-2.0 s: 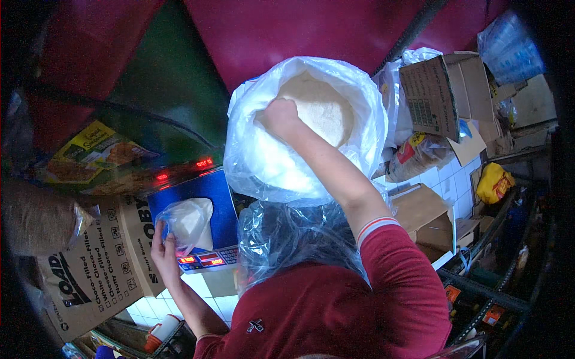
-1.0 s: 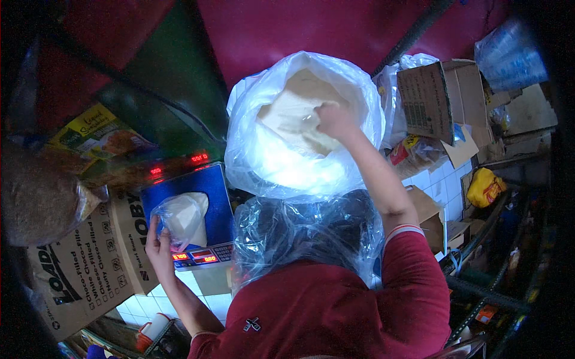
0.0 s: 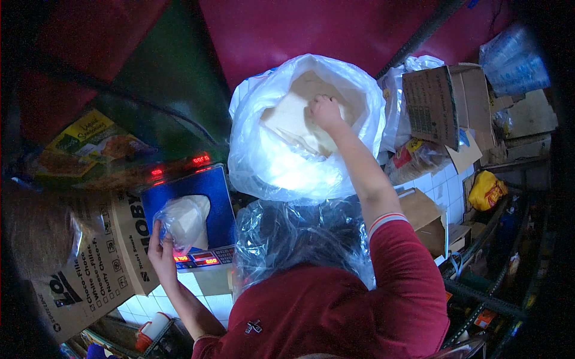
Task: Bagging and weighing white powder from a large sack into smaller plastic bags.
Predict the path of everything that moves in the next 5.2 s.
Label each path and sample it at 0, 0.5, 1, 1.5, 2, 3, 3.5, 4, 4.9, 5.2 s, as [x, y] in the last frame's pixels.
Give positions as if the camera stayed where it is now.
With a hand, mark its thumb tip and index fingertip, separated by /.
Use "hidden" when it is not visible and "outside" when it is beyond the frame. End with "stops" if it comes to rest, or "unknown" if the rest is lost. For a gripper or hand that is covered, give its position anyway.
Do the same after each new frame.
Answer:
small clear plastic bag of white powder: [185, 223] [186, 224] [187, 226] [186, 225] [185, 223] [185, 224] [184, 228] [182, 230] [175, 232] [175, 236]
clear plastic bottle scoop: [311, 117] [310, 123] [308, 129] [307, 136] [309, 119] [282, 116] [311, 116] [258, 147] [192, 189] [276, 136]
left hand: [167, 236]/[158, 223] [173, 237]/[163, 221] [179, 239]/[167, 219] [173, 237]/[161, 218] [169, 234]/[157, 217] [167, 241]/[152, 219] [177, 243]/[155, 214] [180, 245]/[159, 210] [164, 248]/[147, 211] [165, 252]/[147, 216]
right hand: [312, 112]/[311, 111] [415, 156]/[416, 140] [436, 190]/[441, 176] [310, 142]/[314, 136] [326, 125]/[328, 113] [296, 126]/[296, 116] [327, 136]/[327, 119] [290, 169]/[285, 148] [219, 180]/[200, 168] [291, 152]/[279, 125]

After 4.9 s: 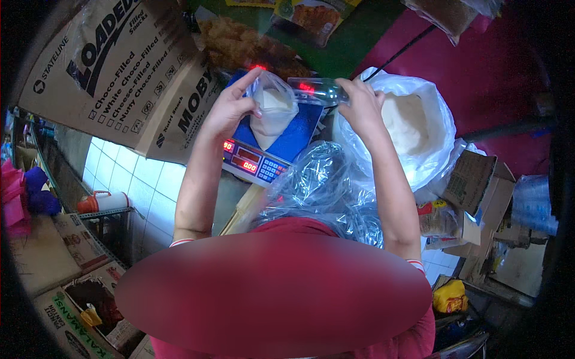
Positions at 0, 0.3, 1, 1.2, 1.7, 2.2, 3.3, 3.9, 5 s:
clear plastic bottle scoop: [316, 92] [388, 112] [408, 133] [407, 134] [398, 136] [384, 118] [323, 92] hidden hidden
left hand: [255, 109]/[261, 75] [252, 113]/[258, 79] [263, 105]/[259, 68] [265, 103]/[264, 69] [262, 111]/[264, 83] [254, 113]/[253, 85] [265, 103]/[260, 81] [265, 107]/[257, 80] [298, 148]/[298, 121]
right hand: [344, 102]/[338, 84] [391, 128]/[394, 107] [417, 148]/[425, 136] [415, 148]/[421, 134] [413, 135]/[414, 131] [391, 129]/[395, 126] [351, 96]/[348, 83] [419, 185]/[428, 173] [416, 188]/[426, 178]

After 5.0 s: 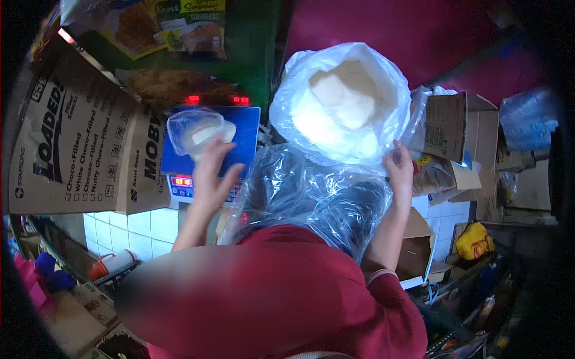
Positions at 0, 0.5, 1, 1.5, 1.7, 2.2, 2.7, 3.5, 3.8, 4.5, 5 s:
clear plastic bottle scoop: hidden hidden hidden hidden hidden [352, 102] [322, 92] [297, 83] [233, 113] [258, 94] [362, 97]
large white plastic sack of powder: [340, 106] [352, 100] [350, 100] [347, 107] [345, 107] stops
left hand: [237, 166]/[227, 141] [323, 82]/[324, 77] [312, 93]/[315, 88] [273, 186]/[265, 152] [210, 186]/[211, 158] [183, 134]/[181, 124] [180, 132]/[178, 125] [192, 145]/[186, 113] [198, 151]/[188, 112] [194, 141]/[176, 102] [166, 135]/[149, 109]
right hand: [386, 158]/[394, 144] [372, 179]/[380, 167] [395, 172]/[405, 159] [409, 142]/[417, 126] [408, 134]/[416, 116] [366, 97]/[365, 95] [328, 98]/[330, 94] [328, 103]/[320, 82] [262, 112]/[255, 99] [290, 101]/[280, 79] [375, 108]/[374, 89]

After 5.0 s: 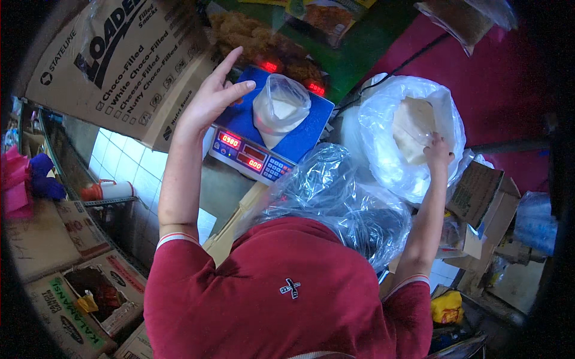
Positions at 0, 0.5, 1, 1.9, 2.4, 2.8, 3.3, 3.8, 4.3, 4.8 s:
clear plastic bottle scoop: [420, 136] [412, 135] [398, 138] [306, 98] [401, 111] [418, 136] [360, 103] [294, 104] [304, 109] [360, 109]
left hand: [252, 88]/[239, 54] [256, 98]/[247, 64] [255, 101]/[245, 69] [234, 117]/[229, 85] [224, 112]/[218, 80] [235, 94]/[231, 59] [243, 91]/[246, 79] [249, 100]/[254, 88] unknown
right hand: [428, 150]/[432, 134] [423, 135]/[423, 133] [403, 147]/[406, 142] [341, 99]/[335, 88] [412, 122]/[412, 100] [429, 149]/[431, 135] [379, 124]/[379, 100] [319, 111]/[311, 99] [333, 121]/[326, 102] [381, 140]/[386, 114]

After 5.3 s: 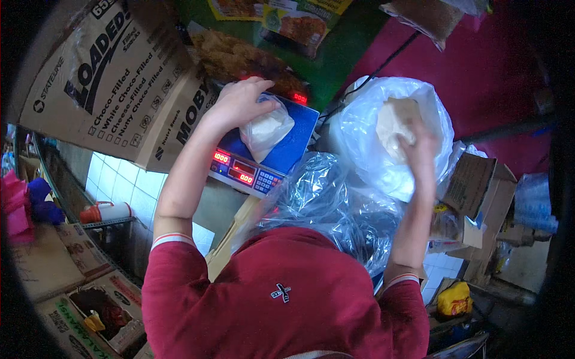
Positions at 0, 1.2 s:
small clear plastic bag of white powder: [267, 126] [269, 108]
clear plastic bottle scoop: [395, 136] [395, 152]
left hand: [273, 104]/[268, 82] [251, 72]/[254, 72]
right hand: [393, 141]/[401, 121] [300, 100]/[304, 100]

